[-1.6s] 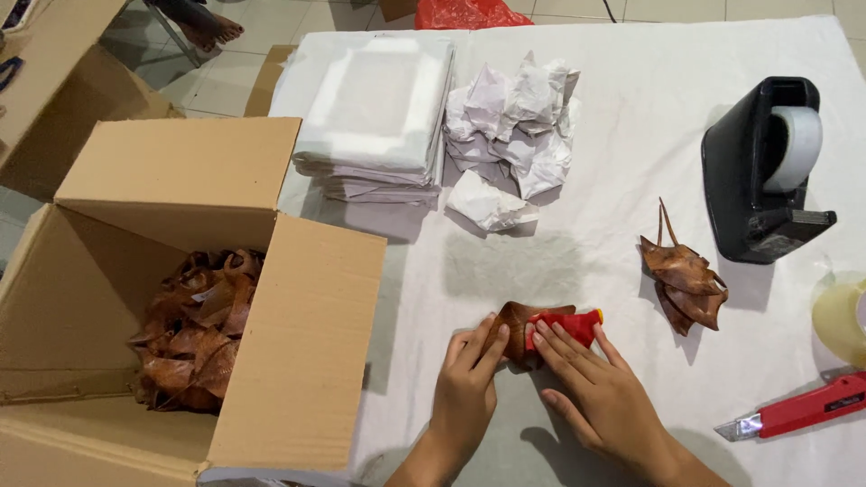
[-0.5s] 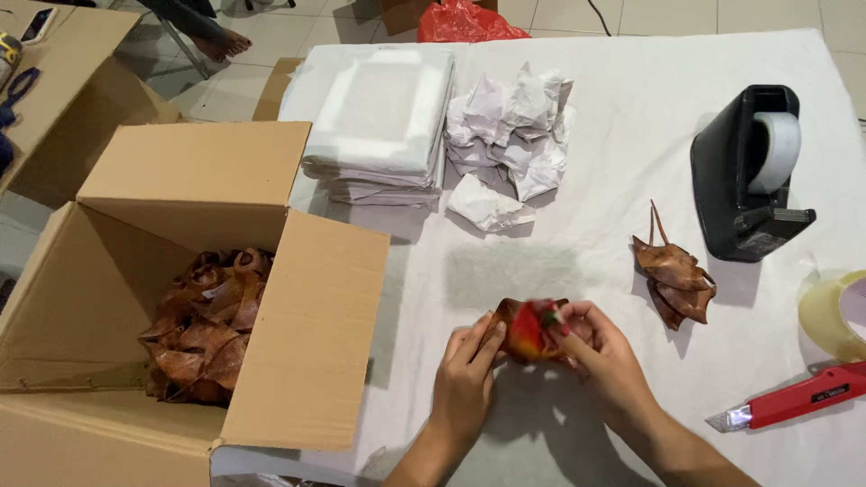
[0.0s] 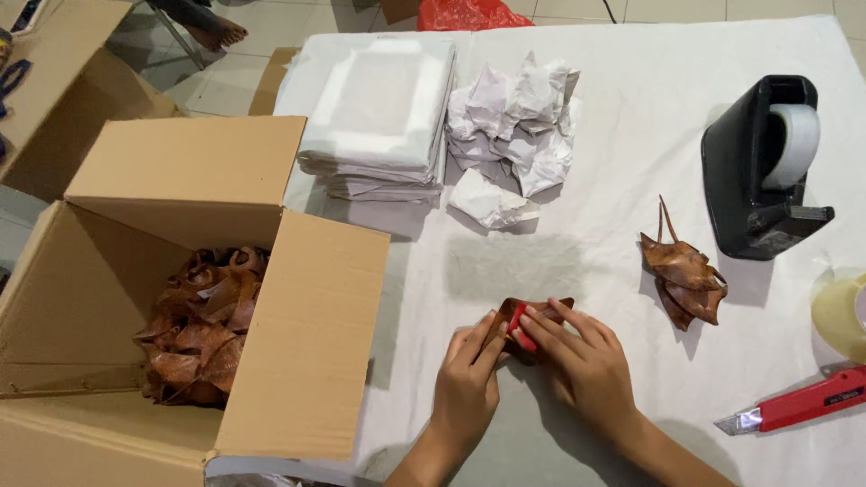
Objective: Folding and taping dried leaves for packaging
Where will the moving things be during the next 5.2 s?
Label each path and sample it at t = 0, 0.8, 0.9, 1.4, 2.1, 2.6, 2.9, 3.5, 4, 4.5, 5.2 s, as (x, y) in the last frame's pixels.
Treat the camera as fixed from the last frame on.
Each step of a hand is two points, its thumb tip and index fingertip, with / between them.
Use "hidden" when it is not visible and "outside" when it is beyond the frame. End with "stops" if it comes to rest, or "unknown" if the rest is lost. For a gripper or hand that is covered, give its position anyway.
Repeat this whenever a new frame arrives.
brown wooden manta ray figurine: (522, 322) (515, 337) (516, 338) (522, 327) (515, 325) (507, 332) (504, 330) (502, 331) (504, 331) (516, 328) (510, 325)
red patterned cloth: (521, 329) (511, 302) (514, 304) (544, 306) (535, 329) (511, 305) (517, 317) (513, 313) (515, 313) (558, 296) (530, 334)
left hand: (489, 352)/(506, 325) (485, 351)/(507, 319) (483, 351)/(507, 319) (481, 352)/(506, 321) (496, 346)/(489, 312) stops
right hand: (546, 351)/(524, 318) (504, 353)/(507, 300) (508, 357)/(509, 305) (537, 363)/(541, 308) (541, 386)/(525, 329) (502, 361)/(507, 298) (513, 376)/(513, 312) (506, 374)/(506, 308) (507, 376)/(510, 307) (547, 352)/(547, 300) (536, 394)/(522, 332)

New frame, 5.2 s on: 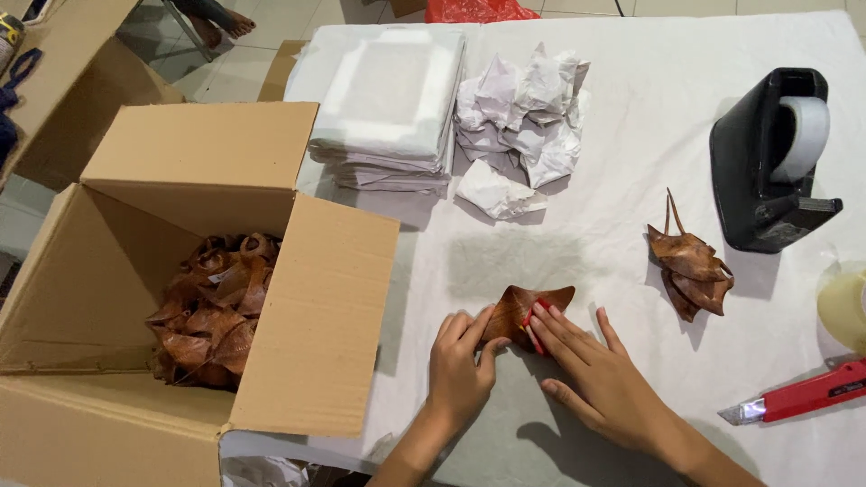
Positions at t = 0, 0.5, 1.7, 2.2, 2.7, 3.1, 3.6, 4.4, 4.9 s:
brown wooden manta ray figurine: (516, 315) (506, 323) (509, 318) (520, 317) (515, 326) (519, 330) stops
red patterned cloth: (536, 323) (513, 293) (522, 309) (554, 296) (545, 351) (520, 389) (536, 354) (530, 301) (534, 355)
left hand: (502, 335)/(493, 304) (501, 334)/(495, 304) (500, 335)/(494, 303) (501, 332)/(495, 300) (499, 328)/(494, 294) (498, 327)/(500, 307) (509, 343)/(506, 311) stops
right hand: (541, 382)/(528, 322) (502, 352)/(509, 287) (514, 368)/(520, 303) (536, 343)/(551, 285) (557, 360)/(552, 333) (525, 384)/(534, 390) (542, 369)/(525, 352) (518, 357)/(521, 295) (540, 404)/(525, 335)

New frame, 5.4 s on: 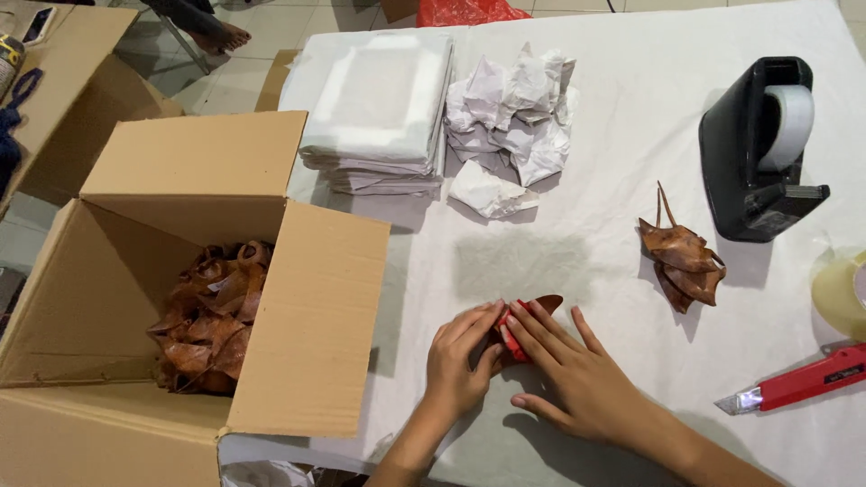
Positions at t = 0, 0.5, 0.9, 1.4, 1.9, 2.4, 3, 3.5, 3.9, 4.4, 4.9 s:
brown wooden manta ray figurine: (506, 346) (512, 347) (507, 345) (507, 340) (508, 349) (512, 339) (515, 338) (522, 351) (529, 346) (512, 333) (508, 331)
red patterned cloth: (513, 334) (503, 324) (517, 329) (522, 339) (509, 326) (532, 340) (545, 323) (569, 339) (585, 326) (536, 325) (526, 343)
left hand: (499, 343)/(501, 304) (495, 344)/(490, 297) (500, 339)/(497, 305) (499, 337)/(505, 318) (495, 338)/(501, 324) (501, 337)/(506, 322) (493, 335)/(507, 318) (516, 369)/(505, 335) (497, 348)/(485, 365) (489, 332)/(478, 358) (502, 340)/(492, 346)
right hand: (511, 400)/(505, 320) (498, 378)/(497, 305) (512, 397)/(509, 316) (517, 409)/(512, 324) (501, 387)/(502, 307) (525, 405)/(519, 330) (573, 343)/(542, 309) (578, 332)/(564, 323) (594, 328)/(577, 316) (533, 370)/(534, 307) (524, 399)/(521, 330)

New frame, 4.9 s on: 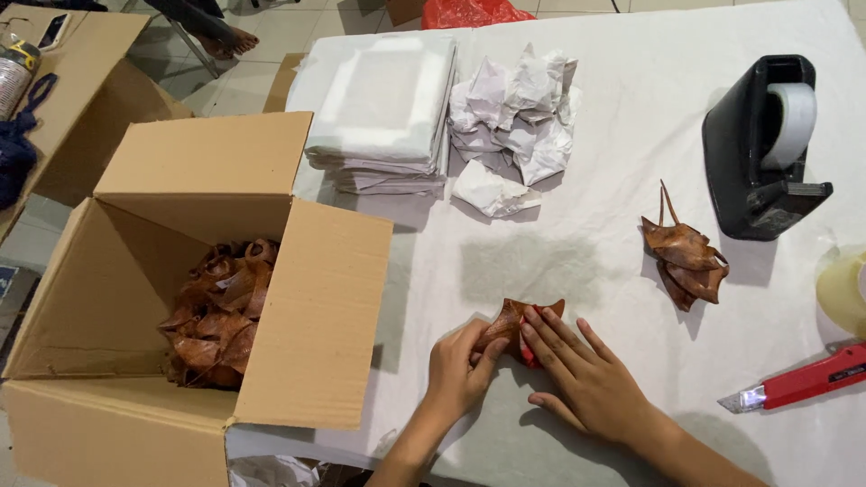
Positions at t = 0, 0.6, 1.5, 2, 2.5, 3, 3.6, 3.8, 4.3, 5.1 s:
brown wooden manta ray figurine: (510, 329) (515, 347) (521, 328) (509, 327) (514, 326) (522, 323) (518, 314) (522, 311) (532, 301) (521, 323)
red patterned cloth: (528, 341) (514, 320) (553, 319) (530, 319) (538, 330) (558, 311) (529, 341) (519, 333) (511, 297) (498, 327)
left hand: (505, 338)/(495, 344) (504, 339)/(496, 346) (498, 334)/(492, 345) (500, 335)/(490, 347) (499, 334)/(487, 347) (496, 331)/(489, 348) (498, 329)/(487, 345) (491, 328)/(491, 345) (493, 335)/(490, 344) (457, 333)/(469, 306)
right hand: (526, 397)/(523, 327) (510, 371)/(506, 307) (528, 380)/(553, 303) (515, 378)/(525, 304) (522, 391)/(535, 313) (536, 364)/(556, 290) (513, 420)/(522, 339) (500, 417)/(509, 338) (490, 372)/(490, 306) (517, 372)/(495, 349)

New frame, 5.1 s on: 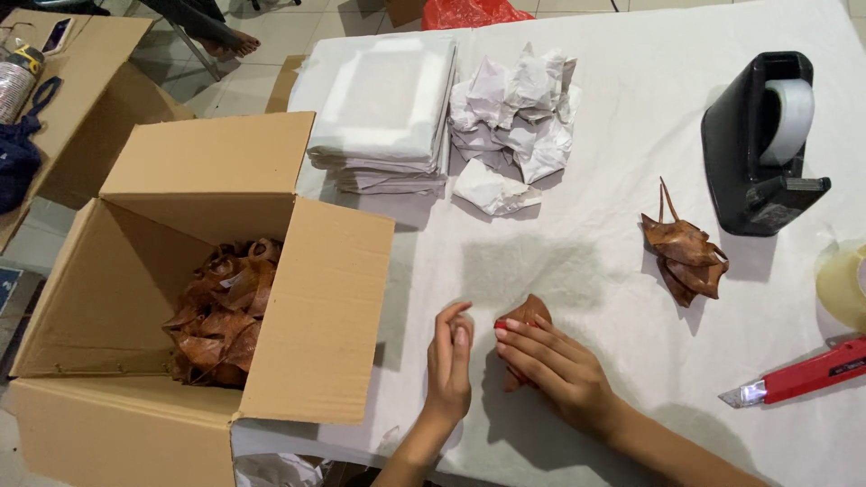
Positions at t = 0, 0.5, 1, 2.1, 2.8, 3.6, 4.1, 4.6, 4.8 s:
brown wooden manta ray figurine: (525, 322) (521, 345) (531, 329) (543, 336) (540, 337) (541, 339) (551, 343) (568, 299) (579, 293)
red patterned cloth: (502, 326) (564, 343) (579, 319) (545, 308) (602, 323) (544, 325) (583, 328) (622, 309) (633, 301)
left hand: (461, 333)/(473, 305) (506, 350)/(514, 339) (504, 344)/(508, 339) (506, 343)/(508, 344) (507, 344)/(510, 347) (508, 343)/(507, 351) (509, 344)/(510, 344) (482, 331)/(491, 343) (482, 330)/(489, 349)
right hand: (521, 370)/(499, 347) (536, 351)/(525, 332) (549, 323)/(546, 309) (578, 326)/(545, 307) (591, 328)/(588, 315) (562, 323)/(539, 309) (574, 325)/(592, 326) (618, 303)/(615, 307) (635, 288)/(625, 308)

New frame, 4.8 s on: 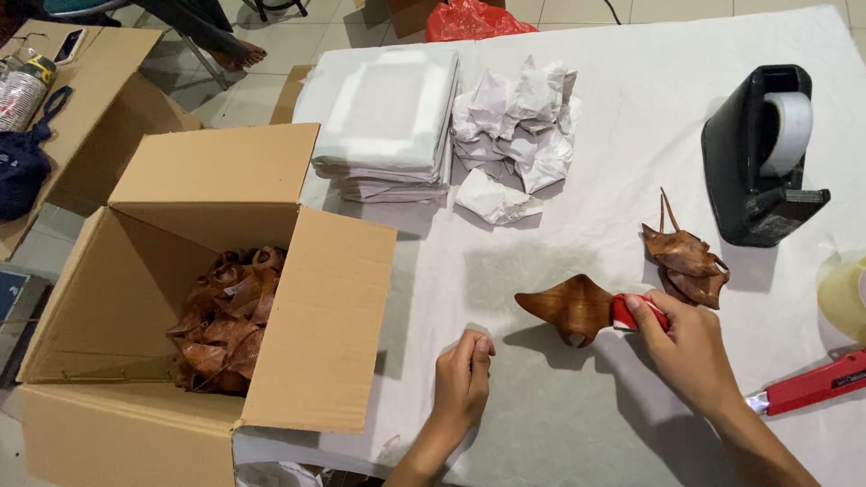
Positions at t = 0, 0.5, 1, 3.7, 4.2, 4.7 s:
brown wooden manta ray figurine: (575, 308) (597, 236) (638, 205) (610, 217) stops
red patterned cloth: (633, 313) (628, 293) (637, 250) hidden hidden (571, 435)
brown wooden manta ray figurine: hidden hidden hidden (54, 250) (485, 371) (519, 347)
left hand: (483, 340)/(489, 359) (489, 342)/(495, 359) (493, 345)/(498, 361) (46, 275)/(25, 279) (466, 395)/(467, 384) (519, 376)/(516, 385)
right hand: (635, 299)/(625, 319) (633, 279)/(617, 292) (621, 269)/(605, 257) unknown

